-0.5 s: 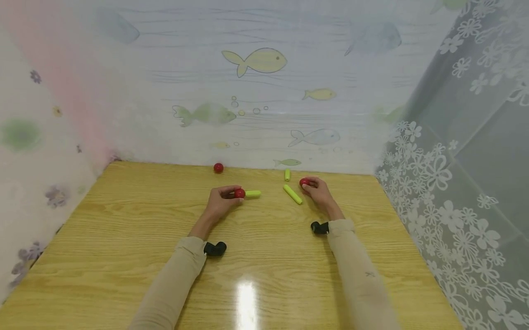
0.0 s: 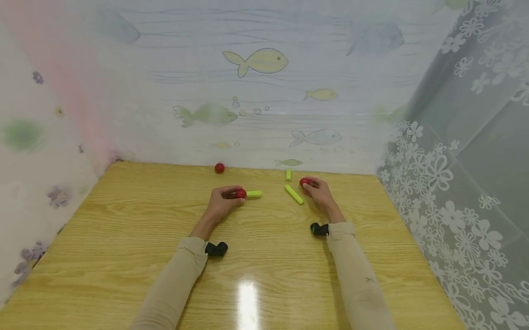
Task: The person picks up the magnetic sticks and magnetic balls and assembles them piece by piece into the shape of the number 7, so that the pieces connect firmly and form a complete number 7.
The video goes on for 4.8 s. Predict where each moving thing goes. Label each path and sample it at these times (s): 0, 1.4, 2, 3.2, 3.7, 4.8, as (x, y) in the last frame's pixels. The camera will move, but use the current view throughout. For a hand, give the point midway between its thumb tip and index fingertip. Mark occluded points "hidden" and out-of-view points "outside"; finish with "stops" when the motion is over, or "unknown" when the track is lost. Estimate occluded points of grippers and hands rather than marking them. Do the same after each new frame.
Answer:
red magnetic ball: (305, 183) (287, 182) (272, 193) (268, 193) (268, 194) (273, 201)
right hand: (302, 181) (285, 182) (270, 193) (266, 193) (266, 193) (271, 200)

